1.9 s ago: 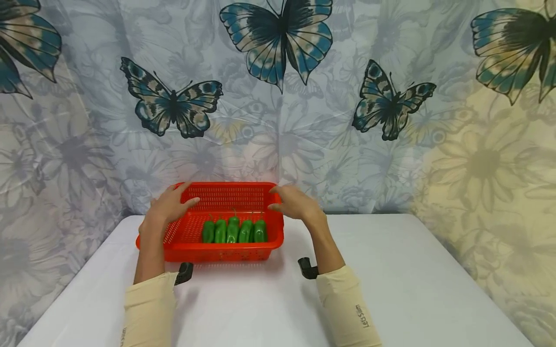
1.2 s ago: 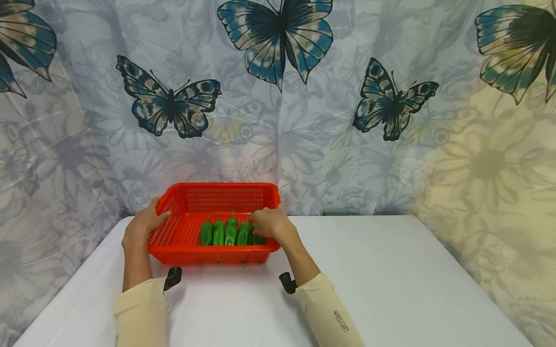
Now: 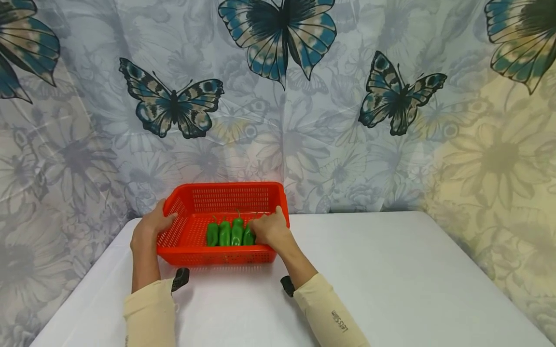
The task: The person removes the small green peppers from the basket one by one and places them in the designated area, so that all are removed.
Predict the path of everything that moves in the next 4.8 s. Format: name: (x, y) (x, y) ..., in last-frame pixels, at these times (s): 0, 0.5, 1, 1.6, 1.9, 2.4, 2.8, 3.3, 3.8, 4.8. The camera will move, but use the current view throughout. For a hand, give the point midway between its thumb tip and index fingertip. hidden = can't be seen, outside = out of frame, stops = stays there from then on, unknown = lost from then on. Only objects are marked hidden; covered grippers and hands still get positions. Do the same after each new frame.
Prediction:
green pepper: hidden hidden (262, 201) (295, 196) (312, 202) (320, 223) (314, 234) stops
right hand: (265, 236) (265, 222) (272, 204) (302, 191) (315, 200) (323, 224) (319, 232) (321, 232) (322, 226) (257, 218)

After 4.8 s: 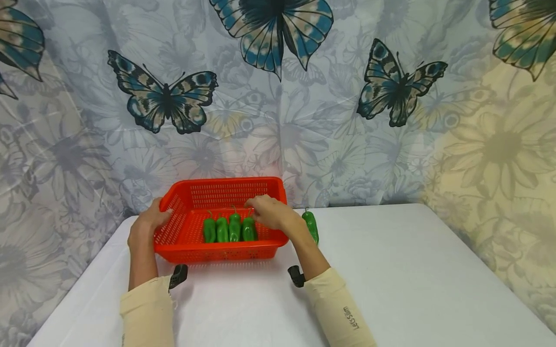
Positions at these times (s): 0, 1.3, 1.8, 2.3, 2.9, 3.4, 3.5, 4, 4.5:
green pepper: (248, 230) (249, 220) (253, 205) (260, 199) (281, 190) (319, 203) (327, 211) (327, 229) (324, 230)
right hand: (254, 214) (260, 221) (267, 212) (272, 198) (295, 188) (333, 198) (337, 204) (338, 224) (334, 226)

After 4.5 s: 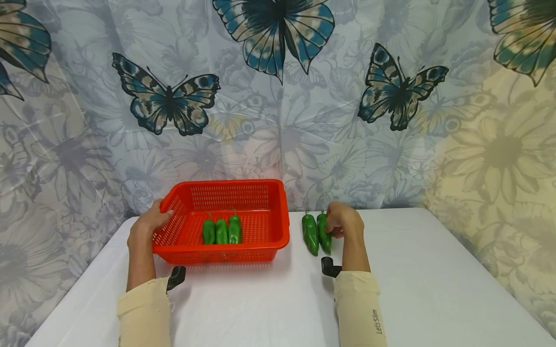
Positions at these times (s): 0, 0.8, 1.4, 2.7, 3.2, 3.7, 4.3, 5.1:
green pepper: (235, 231) (235, 231) (235, 231) (235, 231) (235, 230) (238, 230) (241, 230) (240, 215)
right hand: (335, 229) (336, 230) (330, 218) (233, 229) (235, 239) (242, 241) (251, 237) (249, 216)

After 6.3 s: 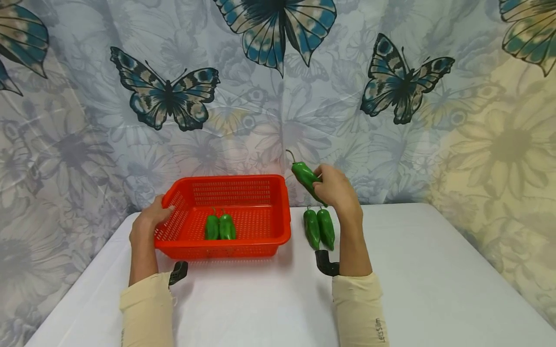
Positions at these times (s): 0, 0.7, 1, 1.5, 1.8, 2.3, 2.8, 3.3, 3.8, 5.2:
green pepper: (309, 182) (348, 206) (347, 220) (340, 230) stops
green pepper: (227, 228) (227, 228) (227, 228) (227, 228) (227, 228) (227, 228) (227, 228) (227, 228) (227, 228) (239, 231)
right hand: (322, 181) (362, 206) (362, 218) (355, 225) (354, 227) (356, 215) (314, 192) (257, 208) (240, 232) (255, 237)

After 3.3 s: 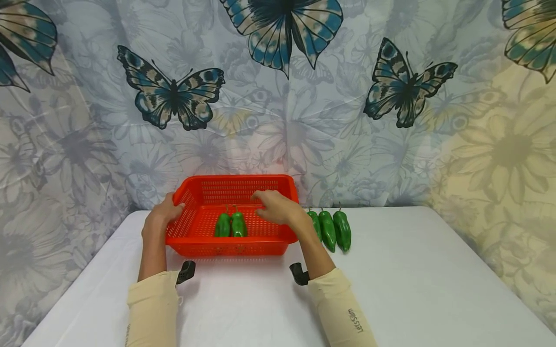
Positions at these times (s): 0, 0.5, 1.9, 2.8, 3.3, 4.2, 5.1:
green pepper: (239, 227) (239, 227) (251, 228) (260, 199) (281, 182) (347, 195) (355, 230)
right hand: (260, 208) (242, 232) (258, 237) (271, 198) (298, 184) (360, 196) (366, 229)

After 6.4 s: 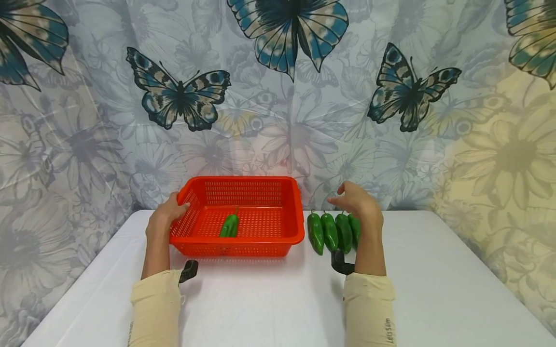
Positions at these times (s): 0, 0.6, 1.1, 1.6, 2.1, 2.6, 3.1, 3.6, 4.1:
green pepper: (229, 227) (229, 227) (229, 227) (228, 227) (219, 232) (237, 222) (246, 212) (261, 198) (288, 184)
right hand: (341, 198) (266, 201) (232, 232) (231, 234) (233, 235) (242, 236) (255, 215) (272, 206) (303, 192)

